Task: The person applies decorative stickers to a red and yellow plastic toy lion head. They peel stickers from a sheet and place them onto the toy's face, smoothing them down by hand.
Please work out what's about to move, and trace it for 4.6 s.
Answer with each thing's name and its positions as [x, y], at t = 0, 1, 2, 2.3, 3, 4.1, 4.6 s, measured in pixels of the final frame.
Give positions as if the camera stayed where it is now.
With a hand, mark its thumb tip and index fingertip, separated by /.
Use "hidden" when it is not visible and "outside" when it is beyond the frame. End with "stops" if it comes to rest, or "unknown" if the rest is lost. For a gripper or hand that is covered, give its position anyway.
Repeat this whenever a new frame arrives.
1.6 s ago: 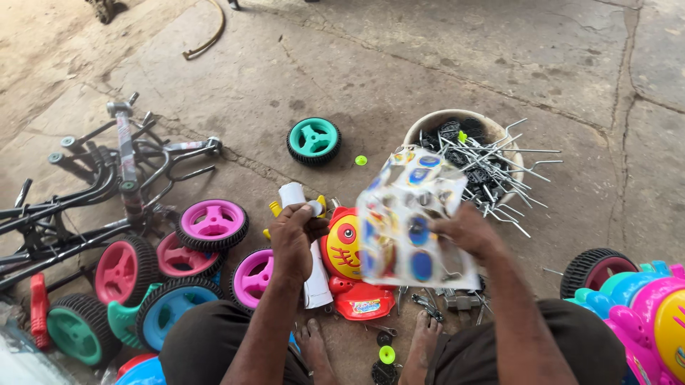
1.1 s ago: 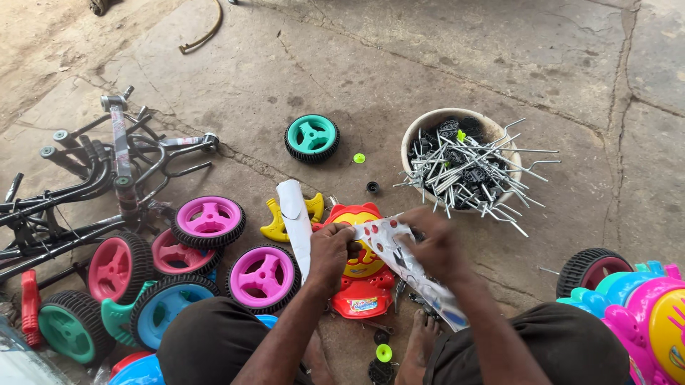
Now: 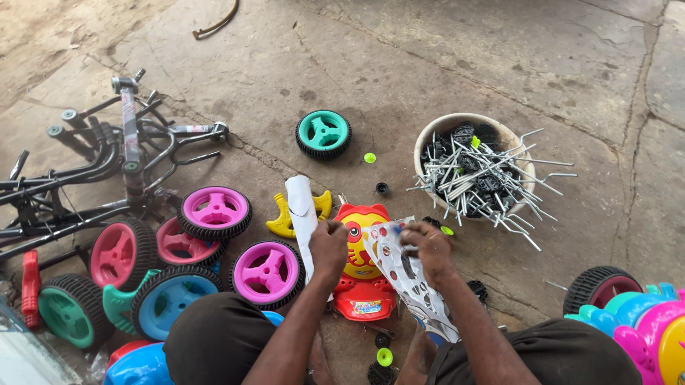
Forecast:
white sheet of colourful stickers: [410, 278] [442, 275] stops
small round blue sticker: [396, 229] [377, 222] [363, 208] [363, 208] [363, 209] [362, 208] [364, 214]
left hand: [344, 227]/[342, 227] [347, 211]/[340, 207] [339, 205]/[333, 201] [338, 205]/[332, 202] [337, 204]/[330, 201] [334, 205]/[328, 202] [328, 211]/[323, 207]
right hand: [405, 233]/[401, 229] [379, 217]/[379, 220] [363, 203]/[361, 204] [365, 206]/[366, 208] [365, 209]/[368, 211] [379, 196]/[388, 201] [372, 190]/[382, 198]

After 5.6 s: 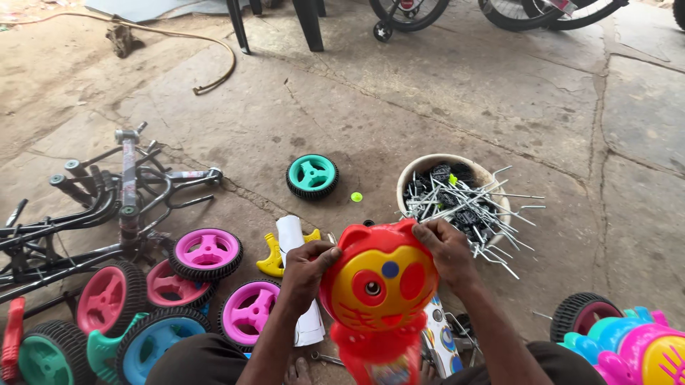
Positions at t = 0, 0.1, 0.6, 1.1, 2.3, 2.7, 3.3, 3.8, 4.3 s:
red and yellow plastic lion head toy: [380, 307] [368, 293] [381, 258] [385, 249] [389, 271] [386, 270] [378, 250] [349, 281] [349, 269]
white sheet of colourful stickers: [440, 334] [440, 334] [440, 334] [440, 334] [440, 334] [440, 334] [440, 334] [427, 311] [429, 309]
small round blue sticker: [390, 269] [379, 275] [386, 261] [397, 266] [386, 262] [382, 262] [349, 212] [336, 255] [339, 251]
left hand: [337, 252]/[340, 250] [328, 246]/[331, 247] [338, 222]/[339, 226] [353, 226]/[353, 228] [339, 227]/[340, 230] [338, 229]/[339, 231] [302, 216]/[301, 216] [301, 243]/[280, 239] [313, 232]/[299, 228]
right hand: [418, 230]/[416, 233] [413, 235]/[409, 233] [413, 228]/[422, 203] [401, 219]/[410, 217] [392, 235]/[399, 213] [382, 254]/[396, 219] [416, 226]/[401, 230] [408, 258]/[419, 250] [418, 305]/[445, 288]

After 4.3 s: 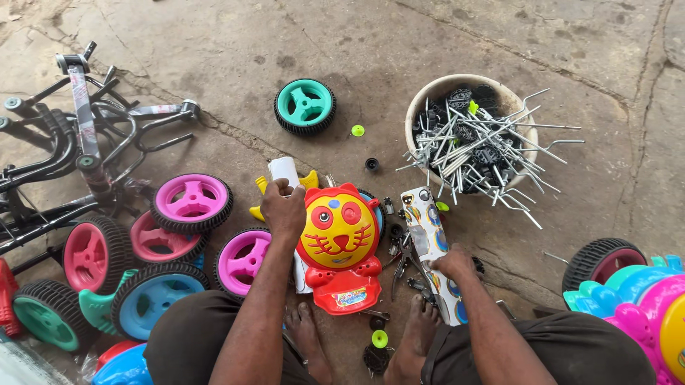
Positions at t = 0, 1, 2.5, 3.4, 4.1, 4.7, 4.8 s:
red and yellow plastic lion head toy: [340, 247] [314, 284] stops
white sheet of colourful stickers: [432, 251] [393, 203] [387, 203] [383, 218] [433, 222] [456, 283] [456, 283]
small black nose sticker: hidden hidden hidden [384, 224] [453, 191] [385, 206] [378, 204]
left hand: [300, 187]/[285, 181] [367, 214]/[371, 200] [358, 195]/[367, 195] [379, 213]/[383, 212] [436, 278]/[441, 263] [386, 206]/[393, 214] [381, 205]/[388, 213]
right hand: [422, 261]/[453, 241] [441, 170]/[400, 165] [399, 209]/[406, 183] [393, 212]/[386, 205] [465, 179]/[457, 168] [396, 214]/[394, 205] [391, 216]/[389, 206]

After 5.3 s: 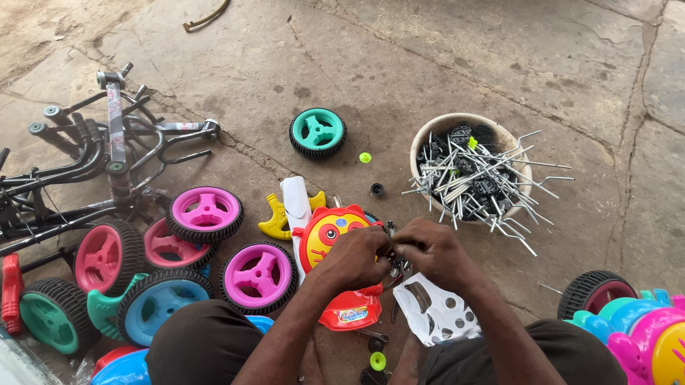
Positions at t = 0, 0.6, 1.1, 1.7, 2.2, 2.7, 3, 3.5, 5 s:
white sheet of colourful stickers: [441, 312] [441, 312] [441, 312] [441, 312] [441, 312] [441, 312] [441, 312] [459, 314] [383, 216]
small black nose sticker: [391, 246] [374, 243] [346, 254] [344, 253] [350, 251] [359, 252] [355, 252] [358, 257] hidden
left hand: [384, 261]/[381, 255] [341, 230]/[333, 220] [327, 255]/[319, 237] [340, 253]/[319, 240] [347, 250]/[322, 230] [357, 251]/[327, 222] [354, 254]/[330, 225] [358, 260]/[334, 229] [394, 248]/[398, 225]
right hand: [402, 250]/[396, 240] [376, 237]/[376, 238] [344, 239]/[342, 240] [347, 240]/[349, 243] [360, 239]/[370, 246] [364, 242]/[374, 248] [394, 246]/[397, 243] [462, 288]/[496, 285] [377, 273]/[376, 249]

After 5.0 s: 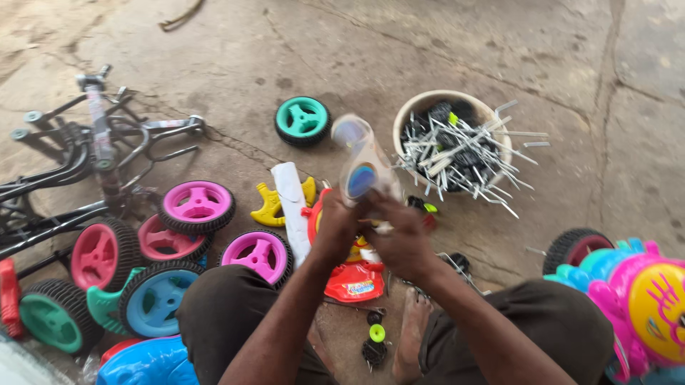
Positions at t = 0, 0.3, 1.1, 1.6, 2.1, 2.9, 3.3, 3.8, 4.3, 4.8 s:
white sheet of colourful stickers: [366, 182] [361, 201] [346, 246] [378, 194] [363, 170] [319, 120] [335, 121] [337, 122] [359, 128] [353, 141]
left hand: [374, 200]/[378, 182] [350, 185]/[357, 178] [319, 176]/[327, 173] [321, 157]/[347, 156] [329, 165]/[327, 155] [282, 125]/[278, 125] [298, 114]/[294, 116] [294, 115]/[293, 112] [321, 133]/[322, 127] [321, 131]/[315, 114]
right hand: [361, 226]/[359, 205] [402, 188]/[398, 179] [398, 174]/[354, 192] [422, 163]/[424, 160] [416, 172]/[412, 163] [381, 122]/[382, 100] [391, 127]/[389, 117] [403, 119]/[394, 120] [402, 127]/[404, 113] [417, 115]/[418, 100]

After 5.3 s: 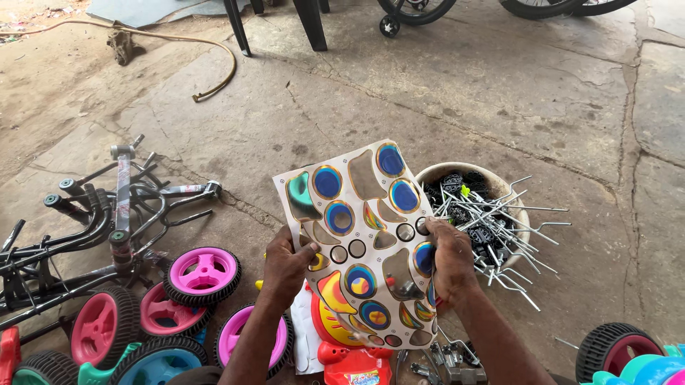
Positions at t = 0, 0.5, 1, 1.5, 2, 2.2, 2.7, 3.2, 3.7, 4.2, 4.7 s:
white sheet of colourful stickers: [364, 244] [359, 238] [358, 250] [357, 256] [353, 251] [353, 250] [407, 212] [545, 219] [515, 247] [500, 234] [510, 233]
left hand: [316, 245]/[313, 235] [312, 241]/[310, 231] [305, 238]/[303, 226] [295, 234]/[293, 222] [295, 233]/[293, 221] [296, 234]/[292, 219] [292, 228]/[285, 214] [296, 236]/[295, 228] [309, 234]/[306, 228] [311, 237]/[308, 231] [313, 239]/[309, 232]
right hand: [432, 222]/[423, 228] [429, 220]/[417, 225] [421, 226]/[409, 230] [416, 232]/[403, 235] [416, 234]/[403, 234] [415, 234]/[404, 234] [471, 209]/[466, 221] [603, 212]/[579, 191] [572, 213]/[551, 191] [552, 207]/[538, 187] [558, 211]/[546, 197]

